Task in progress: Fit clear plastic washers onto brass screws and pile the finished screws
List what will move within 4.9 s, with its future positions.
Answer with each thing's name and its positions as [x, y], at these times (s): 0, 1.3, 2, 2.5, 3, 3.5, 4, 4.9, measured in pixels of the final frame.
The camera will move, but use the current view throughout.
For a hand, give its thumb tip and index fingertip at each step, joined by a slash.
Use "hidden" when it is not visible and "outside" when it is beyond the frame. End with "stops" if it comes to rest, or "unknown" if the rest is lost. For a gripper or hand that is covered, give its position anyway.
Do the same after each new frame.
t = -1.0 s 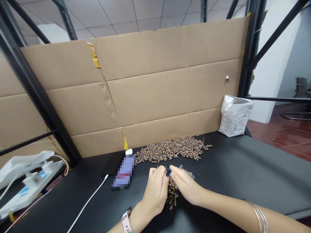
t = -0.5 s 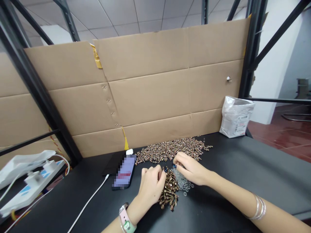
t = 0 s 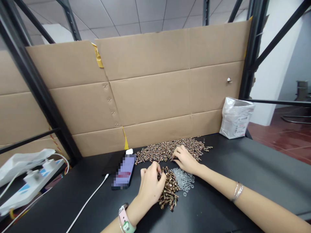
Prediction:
brass screw: [160, 173] [167, 167] [167, 168] [168, 167] [167, 168] [168, 168] [181, 157] hidden
left hand: [161, 174]/[161, 175] [168, 174]/[170, 180] [167, 171]/[169, 182] [168, 174]/[171, 179] [166, 172]/[169, 180] [165, 169]/[169, 178] [162, 174]/[161, 175] [167, 172]/[169, 178]
right hand: [176, 160]/[173, 159] [168, 171]/[174, 179] [170, 169]/[174, 181] [170, 168]/[175, 177] [169, 169]/[174, 177] [172, 171]/[174, 177] [185, 159]/[180, 158] [172, 169]/[173, 175]

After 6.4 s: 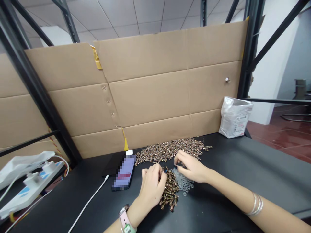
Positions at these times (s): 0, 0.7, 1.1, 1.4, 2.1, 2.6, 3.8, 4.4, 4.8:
brass screw: hidden [163, 171] [168, 169] [169, 168] [173, 166] [172, 158] hidden hidden hidden
left hand: [162, 172]/[162, 178] [162, 174]/[164, 173] [167, 173]/[169, 179] [169, 174]/[170, 180] [160, 167]/[161, 175] [161, 174]/[161, 173] [162, 175]/[163, 174] [162, 167]/[165, 168] [170, 175]/[169, 179]
right hand: [180, 166]/[177, 166] [177, 160]/[176, 161] [171, 169]/[173, 175] [169, 166]/[171, 178] [176, 167]/[174, 169] [176, 159]/[172, 160] [174, 167]/[171, 166] [169, 169]/[167, 166] [169, 166]/[177, 176]

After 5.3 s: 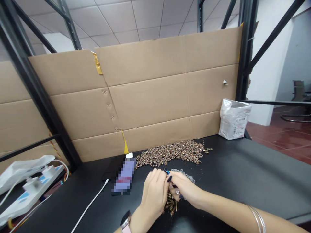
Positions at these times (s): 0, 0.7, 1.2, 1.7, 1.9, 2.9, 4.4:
brass screw: [167, 172] [173, 168] [166, 157] hidden hidden hidden hidden
left hand: [166, 178]/[168, 184] [158, 170]/[159, 181] [173, 201]/[177, 203] unknown
right hand: [165, 175]/[171, 181] [176, 171]/[175, 173] [169, 160]/[167, 159] [162, 155]/[161, 157] [169, 153]/[171, 156] [172, 167]/[176, 174] [184, 153]/[181, 153]

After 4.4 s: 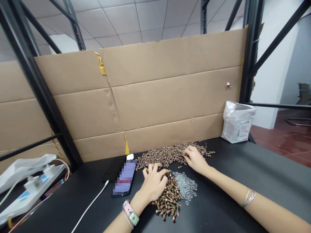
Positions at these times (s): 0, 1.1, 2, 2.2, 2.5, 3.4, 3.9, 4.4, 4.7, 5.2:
brass screw: hidden [169, 173] [170, 171] [172, 172] [172, 173] [172, 173] [173, 174] [170, 174] [174, 175] [187, 164]
left hand: [164, 176]/[171, 172] [168, 174]/[169, 172] [168, 176]/[173, 177] [169, 177]/[172, 184] [169, 176]/[172, 185] [169, 177]/[172, 186] [173, 180]/[175, 188] [171, 175]/[174, 182] [162, 173]/[158, 185] [162, 181]/[162, 183]
right hand: [186, 156]/[183, 156] [176, 171]/[175, 172] [171, 174]/[173, 184] [172, 174]/[178, 185] [174, 176]/[177, 183] unknown

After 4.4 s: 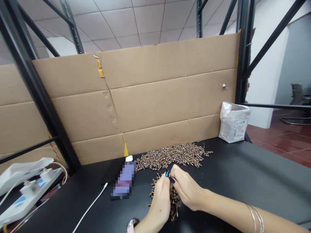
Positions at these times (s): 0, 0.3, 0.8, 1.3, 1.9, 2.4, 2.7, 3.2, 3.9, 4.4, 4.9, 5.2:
brass screw: [169, 173] [172, 174] [185, 164] hidden hidden hidden hidden hidden hidden hidden hidden hidden
brass screw: hidden hidden hidden [165, 176] [170, 180] [171, 175] [170, 175] [182, 161] hidden hidden hidden hidden
left hand: [169, 175]/[172, 182] [161, 173]/[157, 185] [161, 181]/[161, 183] [164, 181]/[165, 183] [169, 184]/[171, 190] [172, 182]/[172, 190] [163, 174]/[166, 182] [161, 182]/[161, 181] [164, 179]/[167, 183] [167, 180]/[170, 175] [169, 183]/[172, 178] [168, 182]/[171, 179]
right hand: [174, 182]/[171, 185] [178, 179]/[175, 179] [186, 165]/[187, 164] [185, 165]/[185, 165] [178, 187]/[175, 184] [170, 179]/[175, 187] [175, 180]/[177, 185] [185, 162]/[183, 163] [173, 172]/[173, 180] [171, 176]/[176, 189] [173, 177]/[170, 183] [173, 177]/[167, 179]

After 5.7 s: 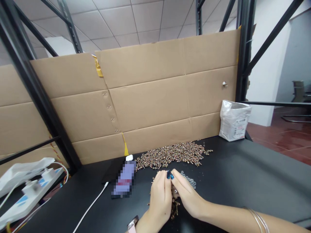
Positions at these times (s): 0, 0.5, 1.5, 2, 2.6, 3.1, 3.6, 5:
brass screw: hidden hidden [165, 173] [170, 172] [169, 173] [167, 172] [166, 177] [176, 147]
left hand: [167, 179]/[171, 176] [161, 175]/[160, 184] [163, 178]/[167, 181] [169, 182]/[172, 180] [168, 181]/[172, 178] [168, 174]/[169, 186] [167, 173]/[165, 187] [161, 180]/[162, 181]
right hand: [172, 177]/[168, 181] [179, 173]/[174, 171] [173, 176]/[172, 177] [171, 174]/[173, 185] [172, 177]/[168, 184] [171, 181]/[170, 186] [171, 180]/[169, 184] [178, 148]/[176, 148]

